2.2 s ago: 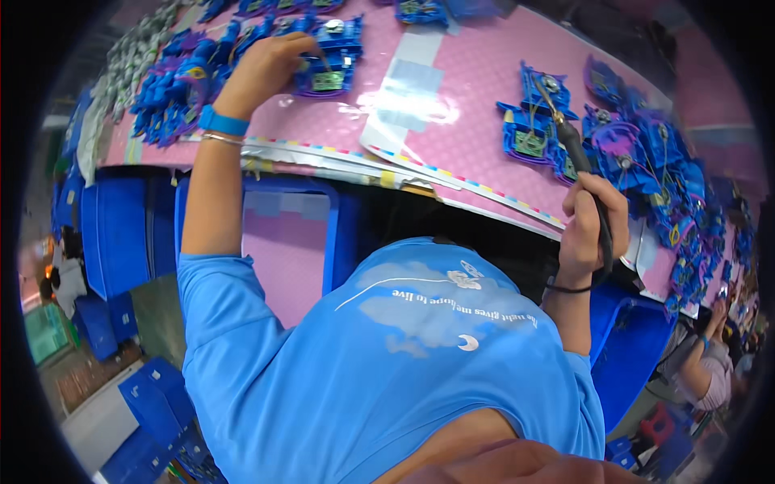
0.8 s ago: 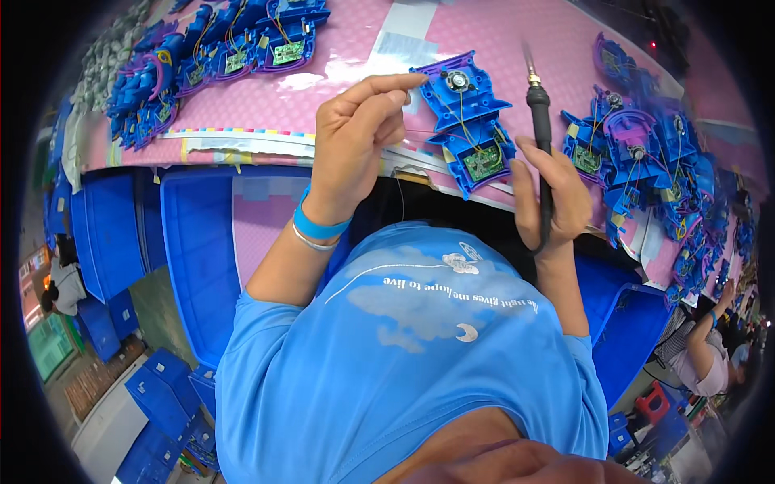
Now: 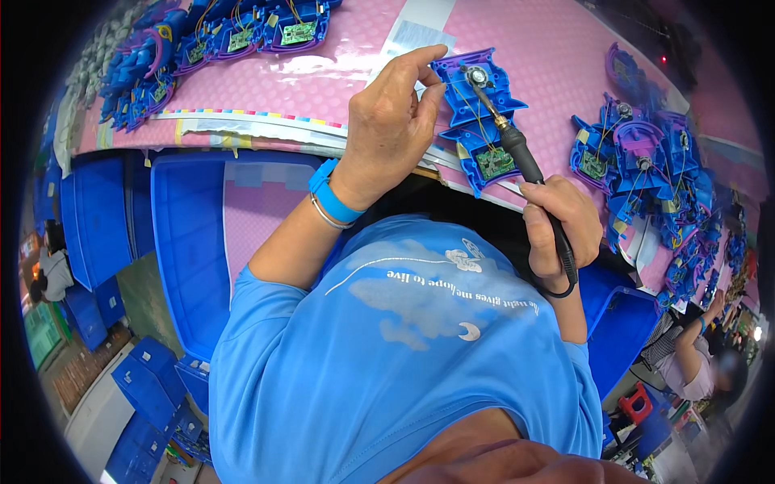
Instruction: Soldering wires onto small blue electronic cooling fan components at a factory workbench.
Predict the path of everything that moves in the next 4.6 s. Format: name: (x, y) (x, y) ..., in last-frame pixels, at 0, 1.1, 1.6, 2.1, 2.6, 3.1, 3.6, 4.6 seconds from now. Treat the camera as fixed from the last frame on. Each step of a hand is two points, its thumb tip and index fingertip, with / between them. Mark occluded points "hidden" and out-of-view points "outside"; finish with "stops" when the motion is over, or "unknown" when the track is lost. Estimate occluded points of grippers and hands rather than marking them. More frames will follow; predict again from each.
black soldering iron: (518, 148) (512, 135) (510, 133) (510, 133) (510, 133) (511, 133) (507, 131) (524, 137)
thin silver solder wire: (443, 82) (432, 74) (437, 74) (421, 121) (429, 144) (430, 122) stops
left hand: (437, 92)/(444, 54) (424, 82)/(429, 45) (430, 81)/(437, 44) (413, 121)/(429, 98) (427, 129)/(438, 115) (434, 105)/(441, 92) (432, 106)/(439, 93) (426, 103)/(438, 90)
right hand: (527, 206)/(528, 186) (529, 186)/(525, 165) (525, 184)/(523, 163) unknown

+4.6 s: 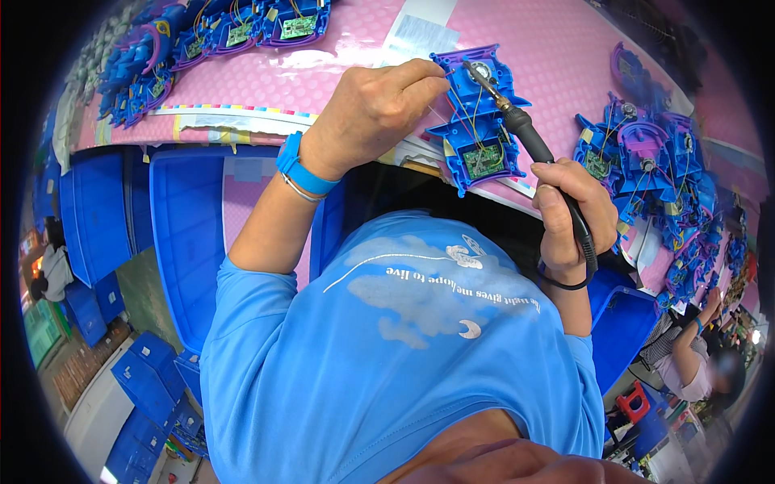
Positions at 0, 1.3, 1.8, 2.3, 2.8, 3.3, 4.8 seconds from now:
black soldering iron: (528, 136) (531, 140) (539, 140) (540, 141) (554, 143) (593, 164) (682, 182)
blue housing with circuit board: (481, 117) (481, 118) (481, 118) (481, 118) (481, 118) (414, 53) (314, 16)
thin silver solder wire: (436, 115) (453, 120) (454, 121) (454, 120) (425, 129) hidden hidden
left hand: (428, 99)/(441, 86) (451, 103)/(461, 93) (450, 104)/(461, 92) (449, 103)/(462, 92) (425, 126)/(441, 112) (375, 38)/(398, 36) (553, 120)/(581, 136)
right hand: (538, 186)/(540, 166) (544, 190)/(545, 173) (553, 201)/(554, 177) (556, 198)/(554, 172) (565, 202)/(565, 181) (602, 217)/(603, 189) (657, 166)/(677, 170)

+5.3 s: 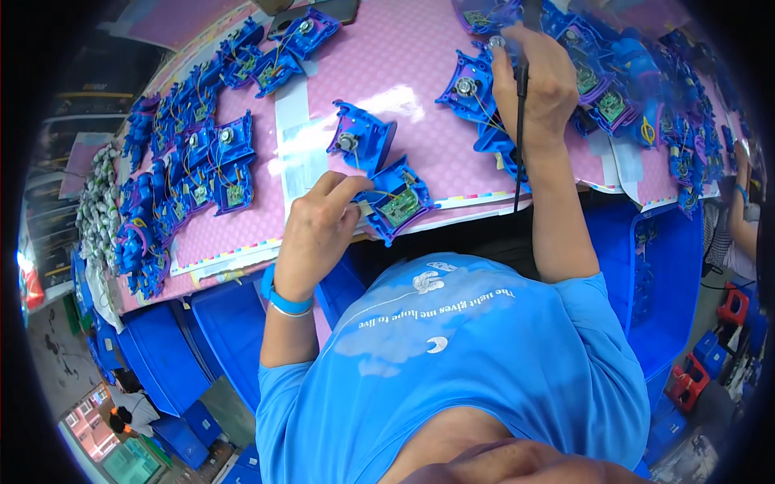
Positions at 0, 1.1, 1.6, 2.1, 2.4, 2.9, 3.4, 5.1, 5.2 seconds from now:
black soldering iron: (523, 54) (405, 144) (392, 152) (426, 132) (416, 165) (409, 176) (403, 175) (388, 171) (388, 171)
blue housing with circuit board: (380, 173) (370, 171) (354, 181) (374, 173) stops
thin silver solder wire: hidden (352, 200) (308, 180) (321, 178) (323, 165) (328, 168) (328, 166) (339, 201) (340, 200)
left hand: (355, 205)/(373, 183) (348, 206)/(344, 180) (307, 189)/(306, 164) (319, 188)/(298, 163) (324, 170)/(293, 144) (329, 173)/(295, 146) (330, 170)/(296, 142) (338, 192)/(335, 177) (340, 193)/(337, 177)
right hand: (502, 49)/(508, 36) (420, 223)/(402, 191) (402, 242)/(391, 200) (436, 192)/(428, 175) (457, 226)/(444, 197) (451, 220)/(439, 200) (448, 218)/(432, 196) (429, 209)/(419, 191) (429, 209)/(419, 191)

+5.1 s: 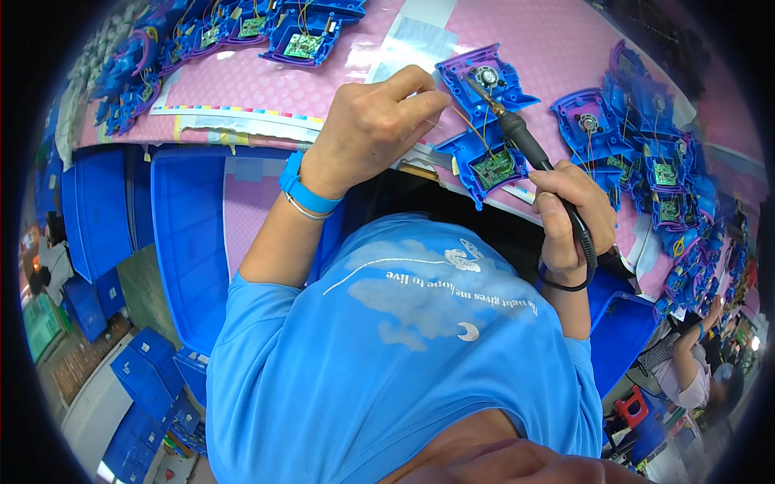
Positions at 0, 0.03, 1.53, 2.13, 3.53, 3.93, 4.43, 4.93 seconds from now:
black soldering iron: (522, 137) (522, 137) (526, 137) (538, 144) (539, 148) (548, 150) (549, 150) (575, 159)
thin silver solder wire: (430, 123) (431, 124) (444, 123) (435, 124) (461, 135) (463, 134) (464, 132) (437, 145)
left hand: (430, 114)/(449, 99) (432, 116)/(449, 100) (442, 106)/(442, 99) (433, 102)/(447, 98) (458, 118)/(473, 102) (458, 118)/(470, 101) (464, 115)/(464, 106) (443, 156)/(467, 135)
right hand: (537, 198)/(539, 176) (538, 198)/(539, 176) (543, 200)/(544, 180) (556, 212)/(555, 186) (557, 209)/(555, 183) (565, 219)/(566, 193) (566, 218)/(567, 193) (584, 228)/(585, 202)

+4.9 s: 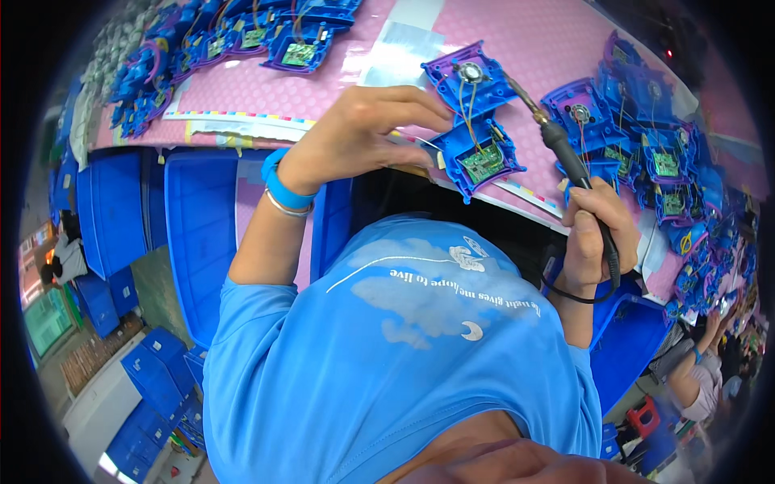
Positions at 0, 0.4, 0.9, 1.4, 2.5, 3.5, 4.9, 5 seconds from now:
black soldering iron: (562, 148) (603, 161) (609, 174) (648, 192) (566, 143) (535, 148) (525, 134) (525, 134)
blue housing with circuit board: (475, 119) (459, 84) (363, 34) (317, 31) stops
thin silver solder wire: (424, 142) hidden hidden hidden (458, 90) (472, 81) (460, 78) (462, 78)
left hand: (431, 152)/(451, 130) (427, 73)/(448, 70) (327, 28)/(351, 19) (308, 35)/(341, 21) (448, 112)/(456, 91) (463, 88)/(469, 53) (448, 86)/(459, 52) (451, 85)/(462, 51)
right hand: (576, 219)/(576, 191) (618, 228)/(617, 205) (620, 240)/(618, 213) (629, 237)/(639, 219) (548, 184)/(556, 171) (540, 202)/(547, 185) (541, 186)/(541, 166) (541, 186)/(541, 166)

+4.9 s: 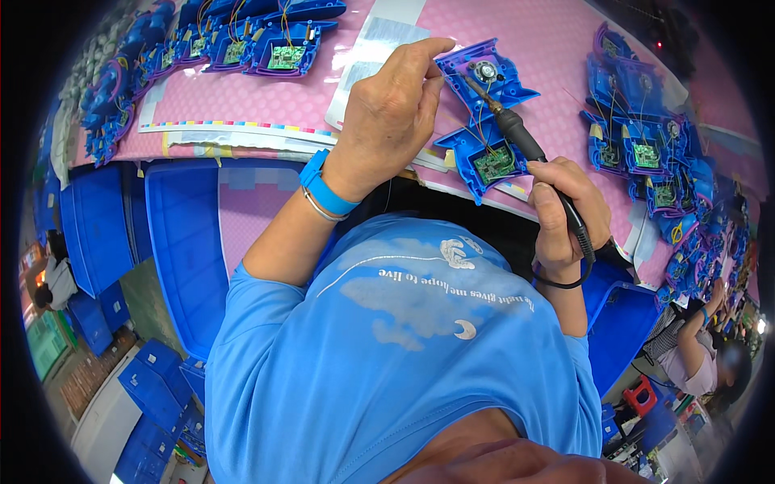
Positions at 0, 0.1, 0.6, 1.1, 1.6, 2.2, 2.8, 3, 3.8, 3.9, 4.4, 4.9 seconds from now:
black soldering iron: (517, 133) (517, 133) (524, 132) (525, 132) (521, 132) (528, 133) (549, 145) (550, 148) (538, 140) (538, 140) (547, 144) (560, 148)
thin silver solder wire: (448, 75) (450, 75) (444, 104) (441, 112) (446, 112) (445, 111) (434, 132) (438, 140) (461, 125) (461, 125) (461, 121) (435, 126)
left hand: (435, 83)/(447, 48) (438, 82)/(451, 47) (436, 95)/(455, 80) (441, 102)/(450, 92) (440, 100)/(448, 90) (441, 102)/(449, 89) (426, 132)/(449, 119) (436, 132)/(450, 119) (464, 110)/(470, 100) (466, 110)/(469, 99) (453, 112)/(470, 95) (436, 131)/(452, 114)
right hand: (535, 186)/(535, 167) (534, 186)/(534, 166) (542, 189)/(544, 166) (540, 187)/(543, 166) (536, 184)/(539, 164) (544, 190)/(545, 168) (562, 207)/(565, 183) (565, 208)/(567, 185) (556, 195)/(557, 175) (554, 197)/(555, 176) (562, 207)/(565, 181) (571, 208)/(574, 186)

